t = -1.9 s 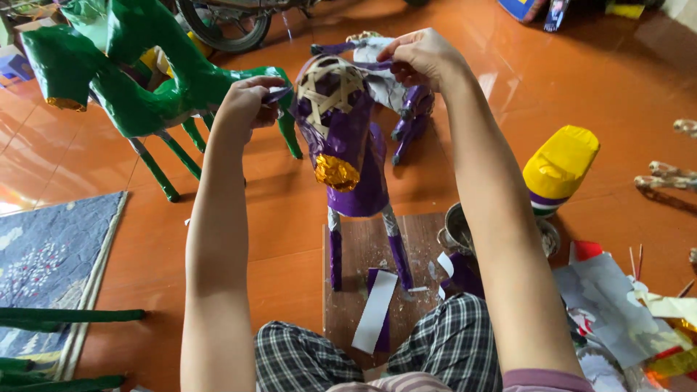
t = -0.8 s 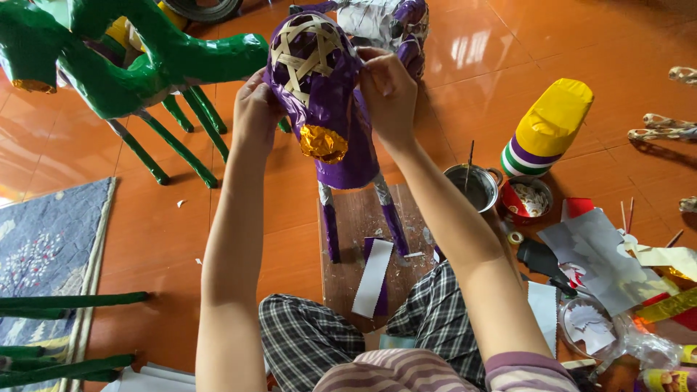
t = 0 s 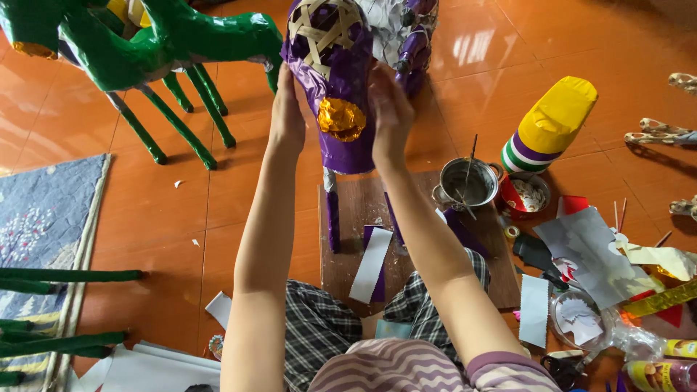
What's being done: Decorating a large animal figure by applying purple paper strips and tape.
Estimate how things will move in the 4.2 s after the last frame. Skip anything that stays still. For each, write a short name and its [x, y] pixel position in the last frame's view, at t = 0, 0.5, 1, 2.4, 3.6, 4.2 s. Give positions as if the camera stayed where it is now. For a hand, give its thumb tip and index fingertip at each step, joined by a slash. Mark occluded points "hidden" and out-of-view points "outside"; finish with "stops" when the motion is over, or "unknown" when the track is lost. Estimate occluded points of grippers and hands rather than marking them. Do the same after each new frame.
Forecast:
thin glue stick: [463, 204] [463, 204] [463, 204] [466, 203] [380, 288] [360, 238]
left hand: [287, 62]/[292, 50] [303, 62]/[290, 39] [347, 257]/[342, 252] [361, 276]/[355, 276] [374, 284]/[366, 284] [360, 276]/[357, 282]
right hand: [378, 87]/[376, 61] [362, 105]/[378, 82] [375, 281]/[375, 279] [466, 224]/[454, 220] [403, 311]/[396, 305] [380, 264]/[371, 254]

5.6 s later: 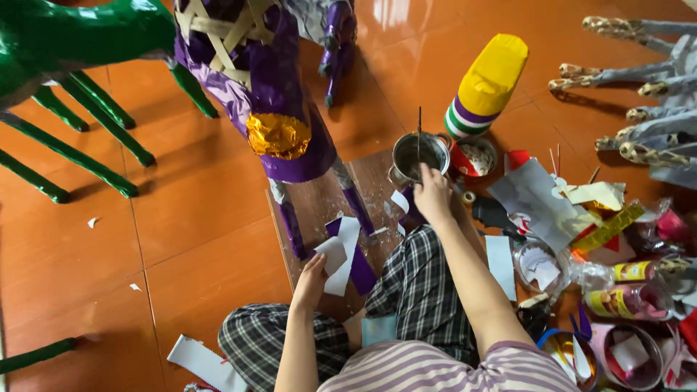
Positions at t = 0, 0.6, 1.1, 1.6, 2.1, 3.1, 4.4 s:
purple paper strip with white back: [330, 255] [331, 250] [297, 145] outside outside outside hidden
thin glue stick: [420, 167] [433, 180] stops
left hand: [326, 255]/[329, 251] [333, 255]/[320, 241] [177, 201]/[185, 204] [80, 59]/[103, 1] [184, 80]/[197, 37] [181, 78]/[174, 46] [338, 281]/[339, 270]
right hand: [415, 189]/[418, 170] [345, 234]/[341, 239] [404, 59]/[394, 61] outside [283, 4]/[279, 6] [316, 41]/[299, 12] [388, 235]/[396, 234]

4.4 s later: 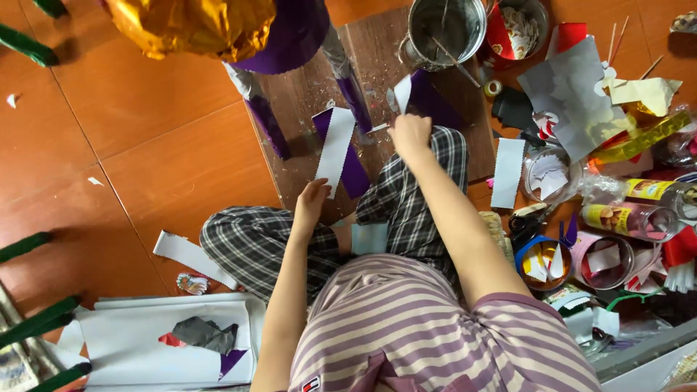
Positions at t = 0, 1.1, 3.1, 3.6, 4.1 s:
purple paper strip with white back: [404, 96] [316, 139] [329, 165] stops
thin glue stick: [454, 61] [424, 54] [337, 218] [349, 222] [308, 159]
left hand: [325, 189]/[326, 177] [317, 145]/[304, 121] [323, 177]/[324, 178] [317, 178]/[316, 179] [320, 175]/[322, 178]
right hand: [386, 133]/[395, 132] [426, 92]/[431, 80] [365, 233]/[353, 224] [373, 238]/[363, 230] [337, 178]/[322, 170]

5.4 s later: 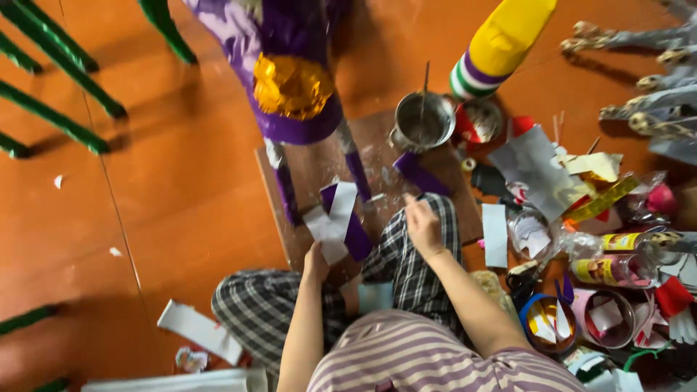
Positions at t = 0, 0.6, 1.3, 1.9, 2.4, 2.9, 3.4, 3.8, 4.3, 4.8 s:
purple paper strip with white back: [326, 234] [325, 219] [329, 221] [328, 221] [343, 238] [332, 218] [335, 202] [322, 95] outside outside
left hand: [320, 236]/[319, 234] [313, 221]/[311, 213] [312, 221]/[323, 215] [316, 224]/[328, 217] [331, 235]/[325, 221] [311, 236]/[309, 227] [299, 223]/[300, 218] [210, 146]/[218, 141] outside outside
right hand: [406, 210]/[403, 197] [355, 223]/[349, 214] [347, 237]/[343, 236] [346, 234]/[342, 231] [352, 222]/[350, 225] [368, 199]/[361, 197] [372, 179]/[375, 179] [415, 36]/[414, 62] outside outside

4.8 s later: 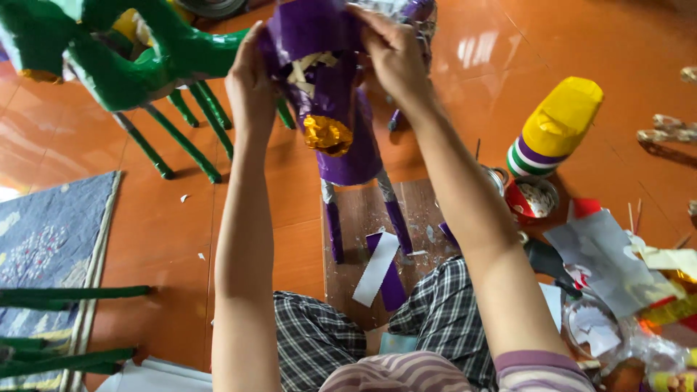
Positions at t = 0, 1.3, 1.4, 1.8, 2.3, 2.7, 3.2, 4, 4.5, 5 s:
purple paper strip with white back: [310, 27] [307, 33] [307, 34] [309, 37] [308, 44] [311, 48] hidden hidden hidden hidden
left hand: [260, 54]/[261, 23] [267, 64]/[276, 42] [272, 63]/[283, 52] [272, 66]/[286, 57] [257, 73]/[266, 43] [268, 73]/[285, 59] [318, 232]/[320, 230] [369, 282]/[373, 293] [369, 300]/[369, 297] [370, 294]/[366, 294]
right hand: [362, 31]/[348, 3] [359, 46]/[343, 20] [359, 47]/[343, 20] [358, 49]/[343, 21] [367, 55]/[350, 28] [360, 55]/[351, 34] [415, 236]/[411, 225] [375, 304]/[370, 297] [465, 224]/[475, 213] [463, 233]/[469, 224]

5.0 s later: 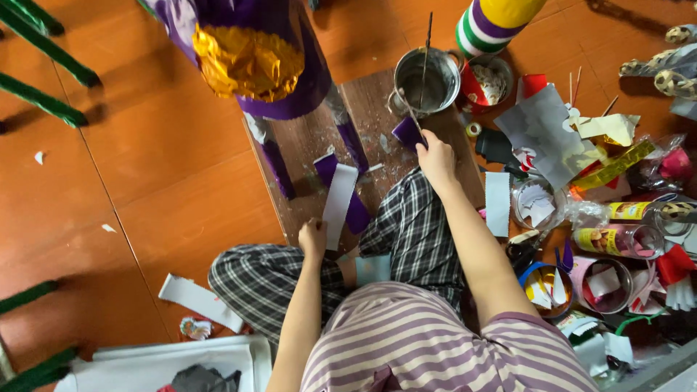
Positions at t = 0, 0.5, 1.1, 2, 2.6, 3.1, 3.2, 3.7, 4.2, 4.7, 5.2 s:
purple paper strip with white back: [339, 206] [317, 204] [315, 204] [312, 203] [310, 209] [321, 219] [320, 216] [323, 217] [317, 203] [306, 217] hidden
thin glue stick: [413, 118] [403, 112] [319, 194] [339, 256] [345, 234] [326, 198] [331, 196] [423, 120] stops
left hand: [325, 222]/[321, 223] [316, 222]/[311, 226] [327, 223]/[319, 225] [324, 235]/[313, 228] [346, 248]/[323, 234] [352, 256]/[332, 244] [354, 255]/[333, 240] [324, 223]/[332, 218] [304, 200]/[309, 204] [305, 216]/[294, 200] outside/[2, 131]
right hand: [418, 143]/[423, 131] [413, 139]/[404, 139] [347, 209]/[336, 201] [368, 278]/[356, 267] [375, 258]/[363, 246] [348, 222]/[337, 208] [345, 219]/[343, 210] [398, 188]/[396, 179] [348, 186]/[339, 165] [332, 185]/[328, 190] outside

